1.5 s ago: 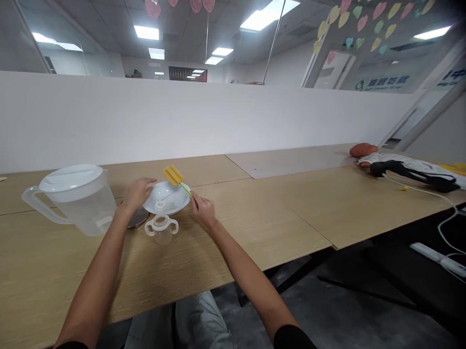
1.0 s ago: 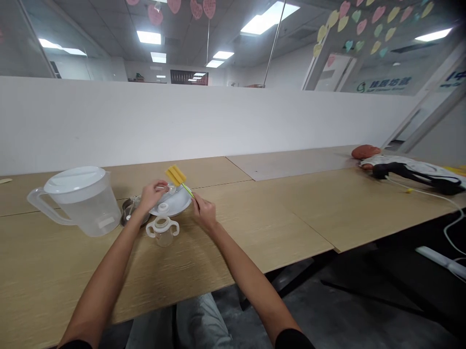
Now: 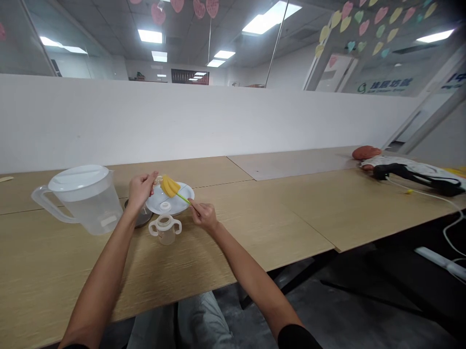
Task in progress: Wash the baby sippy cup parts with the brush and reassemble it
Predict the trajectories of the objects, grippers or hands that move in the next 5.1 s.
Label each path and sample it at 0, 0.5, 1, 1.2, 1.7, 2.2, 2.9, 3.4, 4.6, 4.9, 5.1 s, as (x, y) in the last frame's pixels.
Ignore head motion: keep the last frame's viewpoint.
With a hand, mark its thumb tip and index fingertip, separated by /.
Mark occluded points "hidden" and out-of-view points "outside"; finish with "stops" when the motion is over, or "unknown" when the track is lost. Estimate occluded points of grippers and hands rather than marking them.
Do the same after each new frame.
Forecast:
yellow sponge brush with green handle: (180, 195) (181, 192) (182, 190) (183, 190) (184, 188) (181, 193) (190, 186) (184, 191) (182, 185) (188, 182) (192, 181)
clear sippy cup with white handles: (166, 230) (166, 230) (166, 230) (166, 230) (166, 230) (166, 230) (166, 230) (166, 230) (186, 202) (195, 198) (194, 198)
clear silicone nipple: (159, 180) (140, 203) hidden hidden hidden hidden hidden hidden hidden (131, 215) (131, 215)
white screw collar ring: (165, 206) (165, 206) (165, 206) (165, 205) (163, 172) (166, 178) (144, 196) (140, 215) stops
left hand: (157, 172)/(156, 185) (138, 207)/(140, 206) (155, 192)/(157, 191) (168, 207)/(166, 207) (163, 171)/(162, 172) (171, 184)/(164, 168) (146, 198)/(147, 193) (142, 217)/(144, 214) (188, 208)/(186, 194) (201, 200)/(194, 186) (200, 202)/(193, 185)
right hand: (192, 207)/(187, 198) (193, 204)/(189, 197) (193, 203)/(190, 198) (194, 202)/(191, 197) (194, 202)/(192, 196) (190, 199)/(187, 204) (197, 196)/(195, 197) (193, 200)/(192, 201) (193, 196)/(188, 201) (193, 196)/(192, 198) (197, 193)/(195, 197)

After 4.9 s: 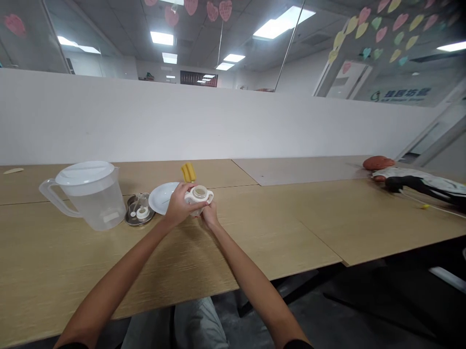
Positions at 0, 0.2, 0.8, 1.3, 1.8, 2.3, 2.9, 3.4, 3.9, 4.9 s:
yellow sponge brush with green handle: (192, 182) (196, 182) (181, 195) (197, 184) (184, 199) (183, 195) (184, 192) (191, 196) (197, 193) (214, 193)
clear sippy cup with white handles: (198, 200) (197, 199) (149, 179) (160, 182) (159, 187) (158, 189) (161, 187) (170, 193) (169, 189) (154, 190)
left hand: (205, 202)/(198, 187) (204, 203)/(197, 186) (157, 181)/(153, 170) (170, 187)/(167, 174) (171, 196)/(178, 187) (167, 192)/(170, 181) (174, 195)/(177, 183) (179, 199)/(183, 188) (177, 194)/(185, 185) (166, 190)/(169, 191)
right hand: (197, 197)/(195, 199) (201, 194)/(198, 198) (192, 202)/(188, 203) (206, 195)/(201, 195) (192, 204)/(188, 206) (192, 199)/(192, 203) (200, 192)/(196, 194) (202, 190)/(199, 196) (214, 185)/(210, 194) (235, 194)/(230, 196)

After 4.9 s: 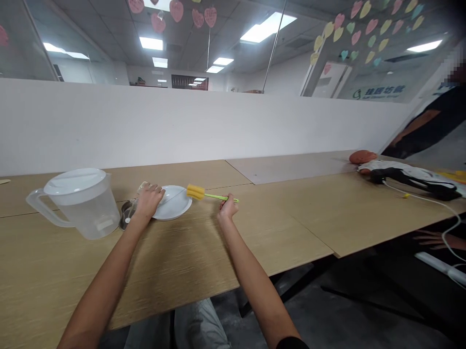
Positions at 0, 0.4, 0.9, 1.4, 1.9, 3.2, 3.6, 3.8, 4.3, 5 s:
yellow sponge brush with green handle: (209, 195) (211, 191) (197, 201) (195, 203) (193, 205) (194, 206) (193, 201) (196, 208) stops
clear sippy cup with white handles: (149, 195) (157, 186) (177, 220) (179, 227) stops
clear silicone nipple: hidden hidden (127, 220) (127, 220) hidden hidden hidden hidden hidden (151, 179)
thin wire straw brush: hidden (169, 200) (169, 200) (169, 200) (169, 200) (169, 200) (169, 200) (169, 200) (175, 196) (165, 186)
left hand: (161, 195)/(163, 195) (166, 185)/(152, 170) (184, 217)/(186, 199) (182, 228)/(185, 216) (149, 194)/(148, 197) (135, 214)/(137, 213) unknown
right hand: (229, 195)/(224, 197) (228, 194)/(222, 195) (202, 200)/(201, 202) (202, 202)/(201, 203) (201, 205)/(200, 207) (199, 212)/(200, 214) (200, 202)/(198, 204) (195, 192)/(193, 194) (186, 187)/(187, 188) (163, 182)/(165, 193)

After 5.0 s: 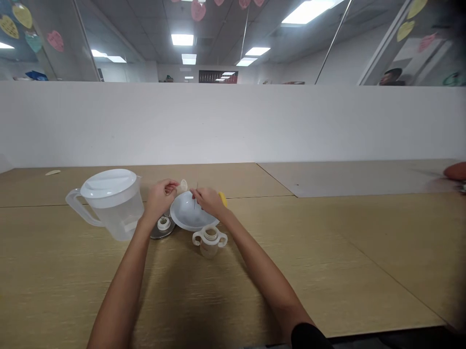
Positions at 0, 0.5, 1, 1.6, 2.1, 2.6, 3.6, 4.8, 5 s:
clear silicone nipple: (182, 186) (191, 186) (196, 189) (202, 193) (201, 190) (201, 190) (193, 205) (209, 192) (218, 197)
thin wire straw brush: (197, 195) (252, 185) (224, 189) (217, 184) (210, 186) (214, 183) (221, 184) hidden hidden
left hand: (175, 189)/(178, 186) (190, 189)/(189, 187) (194, 190)/(195, 188) (198, 195)/(202, 194) (201, 194)/(204, 192) (198, 193)/(199, 195) (189, 208)/(192, 208) (204, 197)/(207, 195) (210, 201)/(214, 199)
right hand: (192, 188)/(194, 200) (239, 181)/(222, 188) (217, 184)/(205, 191) (219, 174)/(211, 186) (204, 181)/(200, 191) (214, 176)/(214, 188) (223, 174)/(223, 182) (199, 195)/(201, 186) (206, 200)/(208, 193)

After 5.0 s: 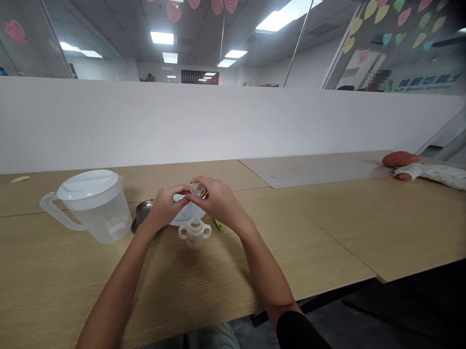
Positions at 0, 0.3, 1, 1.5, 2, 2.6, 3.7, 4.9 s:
clear silicone nipple: (197, 189) (200, 194) (200, 195) hidden hidden (182, 194) (183, 210) (194, 209)
white screw collar ring: hidden hidden hidden (150, 222) (150, 203) (184, 198) (185, 217) (194, 216)
left hand: (192, 195)/(196, 193) (196, 201)/(199, 198) (196, 201)/(199, 200) (153, 219)/(154, 215) (148, 201)/(150, 199) (174, 184)/(176, 186) (172, 197)/(180, 198) (196, 237)/(186, 213)
right hand: (188, 195)/(190, 188) (192, 200)/(195, 196) (192, 202)/(196, 197) (187, 227)/(195, 212) (176, 223)/(187, 204) (171, 203)/(178, 198) (170, 232)/(168, 209) (192, 211)/(193, 210)

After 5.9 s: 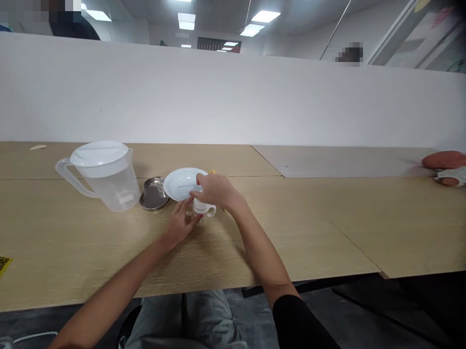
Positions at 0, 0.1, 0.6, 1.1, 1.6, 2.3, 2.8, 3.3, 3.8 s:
clear dome cap: (159, 184) (159, 184) (159, 184) (159, 184) (159, 184) (158, 185) (172, 173) (197, 187) (201, 195)
left hand: (201, 214)/(195, 196) (201, 214)/(195, 195) (201, 214)/(192, 192) (201, 214)/(191, 190) (198, 215)/(187, 188) (163, 188)/(166, 181) (171, 184)/(166, 167) (192, 199)/(183, 176) (195, 204)/(194, 189)
right hand: (193, 191)/(199, 185) (201, 194)/(196, 186) (197, 201)/(196, 186) unknown

